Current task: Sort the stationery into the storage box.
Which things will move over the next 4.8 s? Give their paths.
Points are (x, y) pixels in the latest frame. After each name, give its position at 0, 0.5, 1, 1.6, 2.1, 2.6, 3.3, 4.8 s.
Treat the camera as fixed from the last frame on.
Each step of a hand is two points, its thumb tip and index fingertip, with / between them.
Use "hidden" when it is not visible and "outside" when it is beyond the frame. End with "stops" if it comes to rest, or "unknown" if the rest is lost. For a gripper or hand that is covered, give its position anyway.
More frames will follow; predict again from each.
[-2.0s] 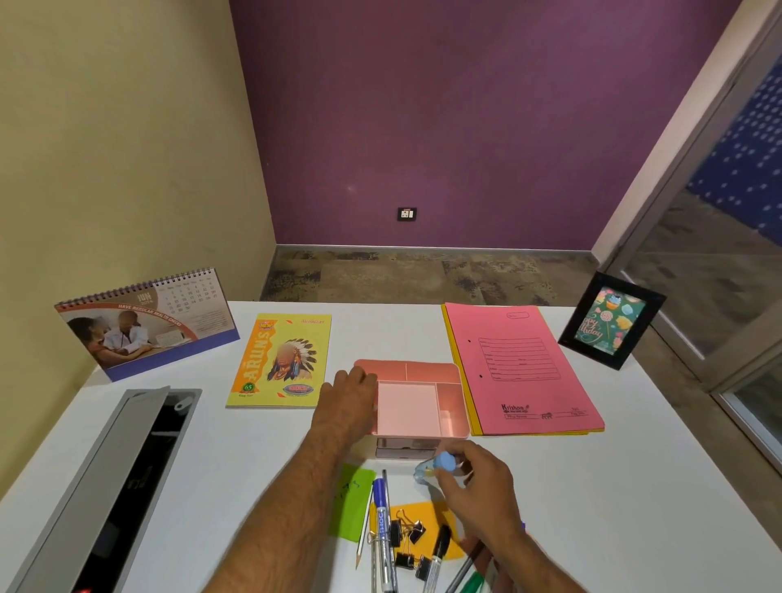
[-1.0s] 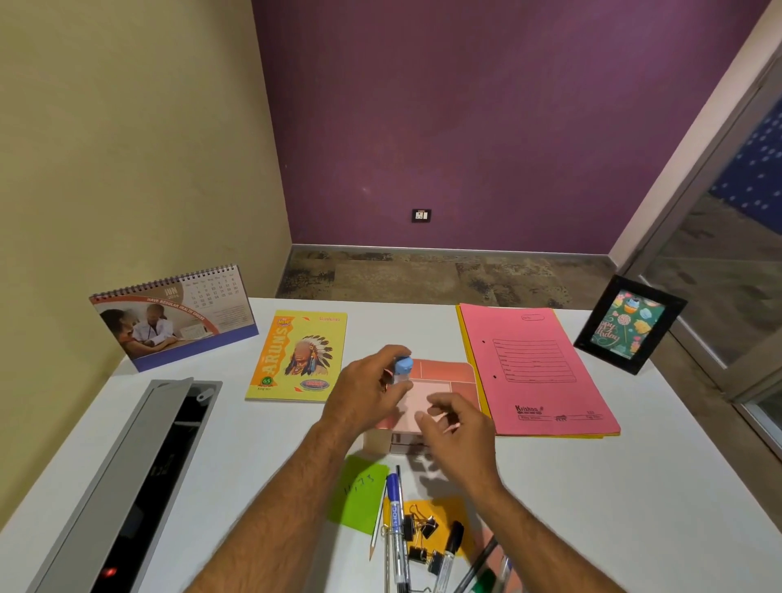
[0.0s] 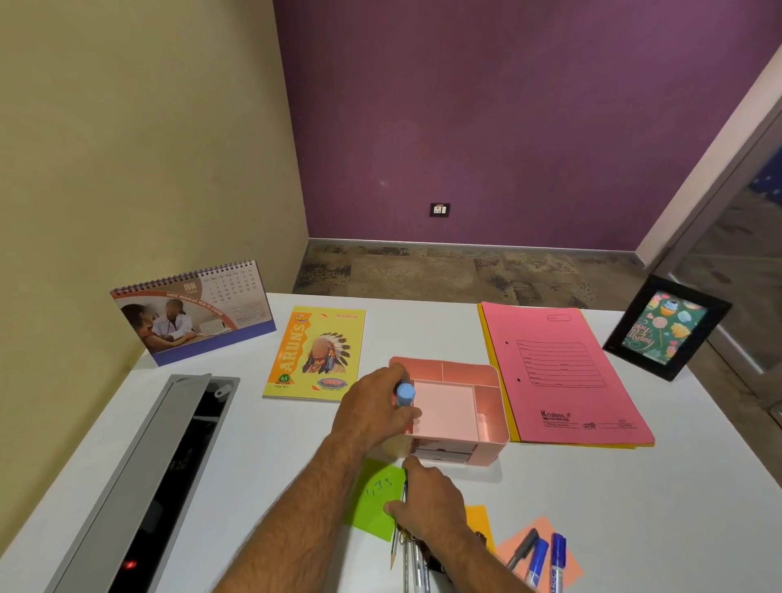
glue bottle with light blue cap: (404, 395) (394, 425) stops
green sticky note: (376, 498) (368, 495) (414, 471) (472, 456) (479, 359) (482, 362) (477, 376) (493, 373)
orange sticky note: (479, 525) (479, 525) (479, 525) (479, 525) (479, 525) (495, 513) (494, 507) (494, 357)
left hand: (420, 413)/(406, 391) (384, 404)/(387, 398) (402, 465)/(420, 418) (463, 447)/(457, 433) (465, 361)/(452, 355) (457, 364)/(460, 363) (457, 375)/(449, 369) (465, 347)/(463, 341)
right hand: (388, 503)/(408, 468) (382, 490)/(389, 492) (420, 467)/(416, 461) (466, 466)/(461, 456) (466, 530)/(475, 497) (469, 525)/(484, 511) (471, 522)/(479, 499) (556, 543)/(545, 517)

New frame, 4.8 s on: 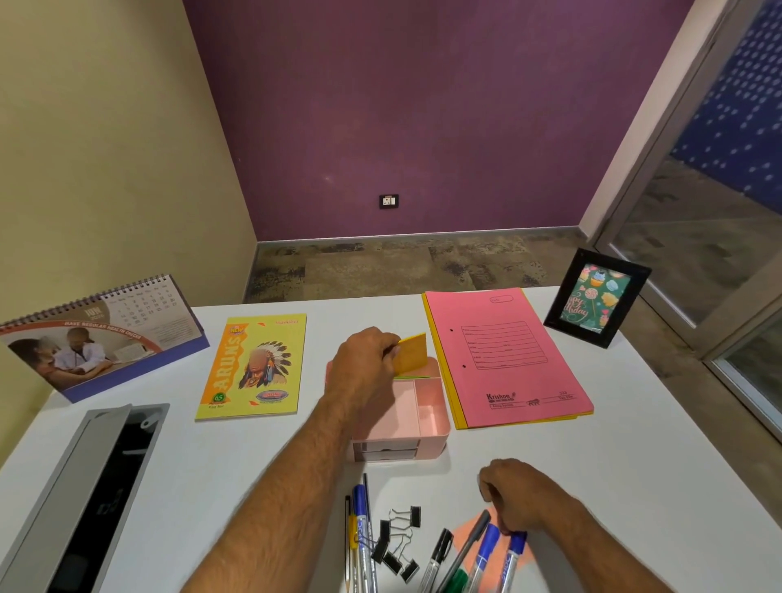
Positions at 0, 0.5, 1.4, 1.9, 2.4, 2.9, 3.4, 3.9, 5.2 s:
pink sticky note: (489, 545) (490, 536) (443, 406) (410, 343) (406, 364) (406, 367) stops
marker with black cap: (434, 564) (434, 564) (434, 564) (434, 564) (434, 564) (434, 564) (434, 564) (434, 564) (460, 430)
marker with green cap: (456, 583) (456, 583) (456, 583) (456, 583) (456, 583) (456, 583) (456, 583) (456, 583) outside
left hand: (397, 342)/(397, 336) (399, 373)/(404, 356) (428, 389)/(429, 384) (396, 331)/(399, 321) (400, 358)/(406, 355) (403, 377)/(404, 367) (407, 375)/(404, 365) (443, 484)/(427, 483) (455, 590)/(420, 582)
right hand: (504, 525)/(493, 501) (507, 516)/(496, 502) (458, 426)/(464, 410) (472, 458)/(491, 421) (473, 462)/(492, 423) (471, 462)/(491, 423) (472, 470)/(489, 430) (484, 488)/(499, 455) (463, 397)/(472, 379)

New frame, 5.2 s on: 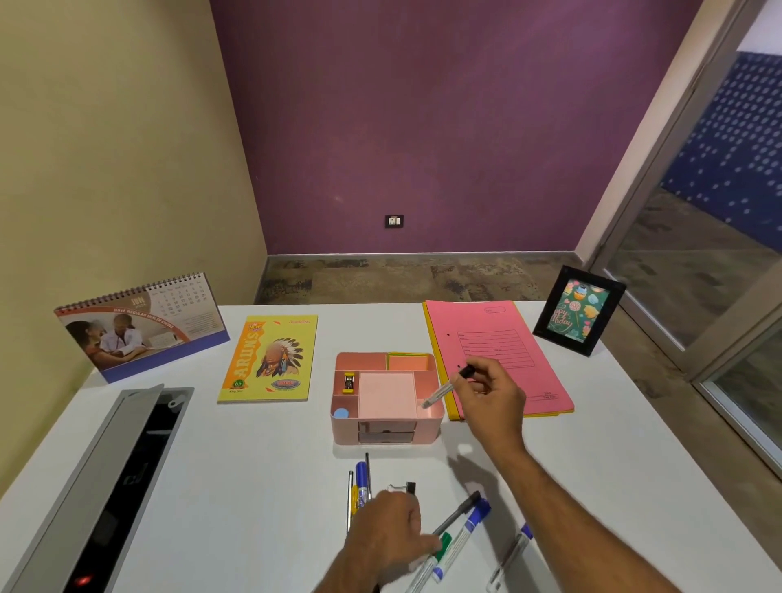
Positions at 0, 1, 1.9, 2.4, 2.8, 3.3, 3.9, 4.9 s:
marker with black cap: (448, 386) (429, 373) stops
marker with green cap: (430, 562) (431, 461) (446, 383) (421, 391) (421, 391) (421, 391) (421, 391) hidden
marker with blue cap: (362, 482) (362, 482) (361, 487) (365, 477) (413, 438) (434, 422) (447, 391) (420, 383)
marker with blue cap: (461, 539) (461, 539) (461, 539) (461, 539) (461, 539) (461, 539) (472, 528) (450, 438)
left hand: (443, 542)/(413, 537) (438, 471)/(424, 473) (365, 471)/(354, 473) (368, 483)/(356, 482) (419, 449)/(413, 442) (435, 439)/(425, 432) (469, 563)/(449, 543) (453, 465)/(445, 469)
right hand: (454, 379)/(463, 364) (436, 398)/(440, 385) (448, 385)/(454, 370) (436, 412)/(441, 390) (428, 427)/(430, 414) (433, 419)/(440, 410) (450, 385)/(458, 373) (448, 414)/(451, 403)

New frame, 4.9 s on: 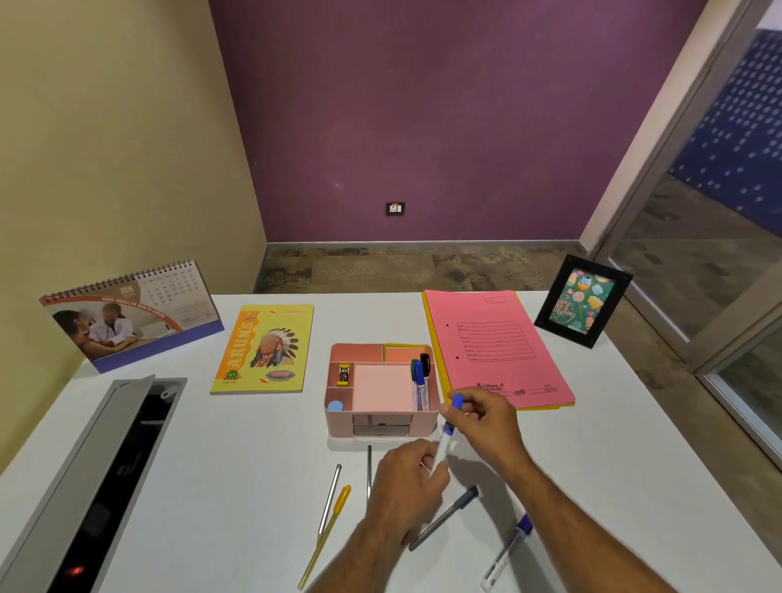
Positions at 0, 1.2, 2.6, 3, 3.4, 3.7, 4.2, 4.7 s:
marker with blue cap: (447, 432) (420, 377) hidden hidden (423, 372) stops
marker with blue cap: (507, 551) (505, 554) (425, 358) (418, 374) (418, 393) stops
grey pen: (445, 517) (445, 517) (445, 517) (445, 517) (445, 517) (445, 517) (469, 493) (464, 492)
left hand: (448, 461)/(441, 465) (427, 388)/(416, 378) (435, 367)/(434, 339) (426, 382)/(419, 360) (423, 387)/(413, 370) (424, 389)/(406, 367) (469, 501)/(452, 489) (455, 505)/(444, 504)
right hand: (444, 409)/(448, 397) (513, 505)/(538, 499) (493, 431)/(496, 418) (496, 488)/(506, 492) (494, 495)/(503, 473) (497, 498)/(504, 470) (498, 502)/(505, 467) (494, 483)/(504, 464)

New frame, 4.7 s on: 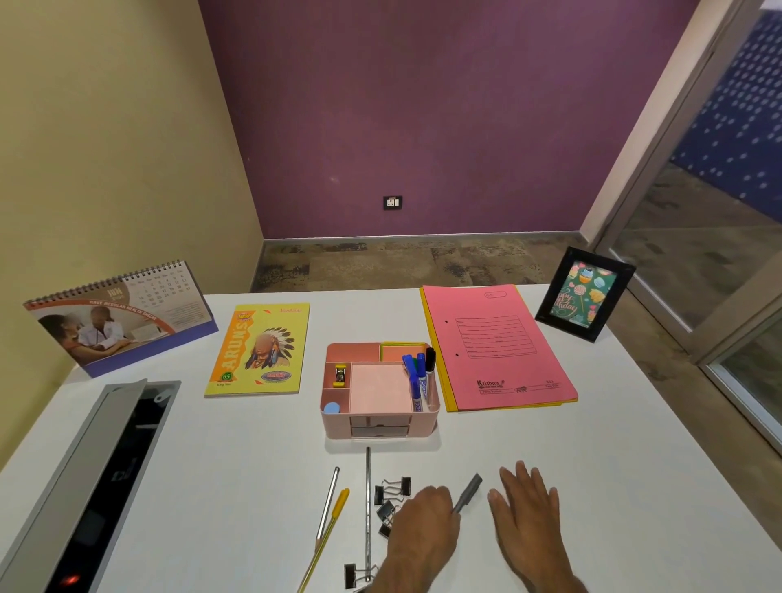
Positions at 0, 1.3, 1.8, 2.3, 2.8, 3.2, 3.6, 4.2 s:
grey pen: (466, 495) (379, 343) (367, 354) stops
long dark grey pencil: (368, 511) (365, 506) (359, 485) (367, 384) (364, 327) (368, 348) hidden hidden
short silver pencil: (328, 504) hidden hidden hidden (322, 510) (328, 485) (346, 474) (334, 376)
left hand: (456, 508)/(445, 507) (365, 473)/(358, 471) (369, 457)/(366, 464) (358, 391)/(355, 395) (339, 474)/(322, 478) (334, 469)/(326, 475) (338, 449)/(340, 442) (336, 368)/(341, 373)
right hand: (496, 484)/(506, 464) (378, 342)/(380, 330) (384, 362)/(387, 353) (369, 363)/(369, 354) (386, 309)/(391, 299) (374, 332)/(378, 325) (371, 346)/(370, 332) (340, 375)/(337, 365)

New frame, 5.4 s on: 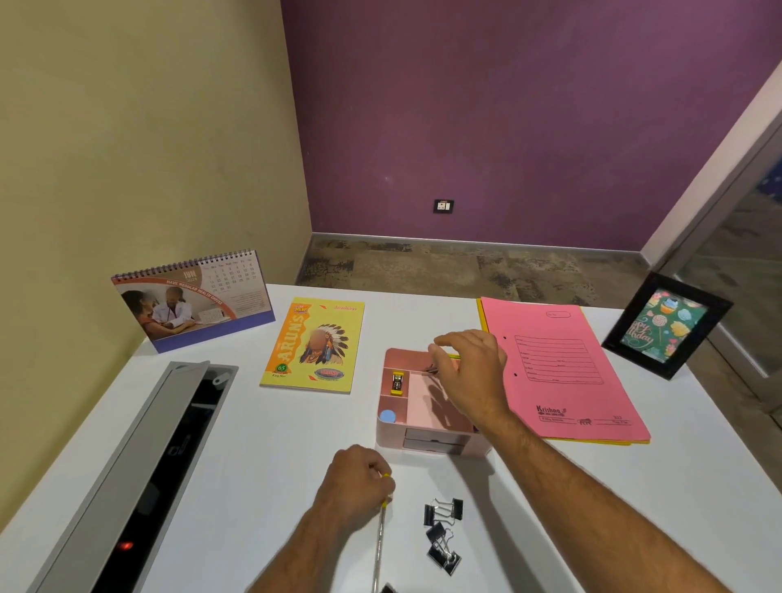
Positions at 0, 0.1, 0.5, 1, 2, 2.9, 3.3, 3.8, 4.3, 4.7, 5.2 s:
yellow pen: (380, 538) (387, 529) (411, 428) (433, 348) (390, 353) stops
clear plastic organizer drawer: (435, 437) (435, 437) (435, 437) (435, 437) (435, 437) (434, 438) (434, 438) (438, 442) (438, 451) (441, 462) (441, 465)
black binder clip: (452, 509) (452, 509) (452, 509) (452, 509) (452, 509) hidden hidden hidden hidden hidden (436, 508)
left hand: (386, 487)/(392, 484) (393, 470)/(398, 467) (398, 389)/(399, 377) (363, 450)/(353, 431) (377, 495)/(355, 459) (377, 490)/(354, 456) (377, 488)/(355, 453) (378, 490)/(353, 448) (376, 491)/(353, 458) (377, 488)/(354, 459) (381, 488)/(361, 458)
right hand: (435, 345)/(436, 341) (434, 351)/(435, 346) (403, 413)/(400, 375) (437, 346)/(448, 307) (427, 351)/(425, 348) (430, 437)/(424, 447) (431, 424)/(424, 435) (436, 429)/(427, 440) (434, 450)/(420, 461) (433, 470)/(419, 483) (424, 513)/(437, 498)

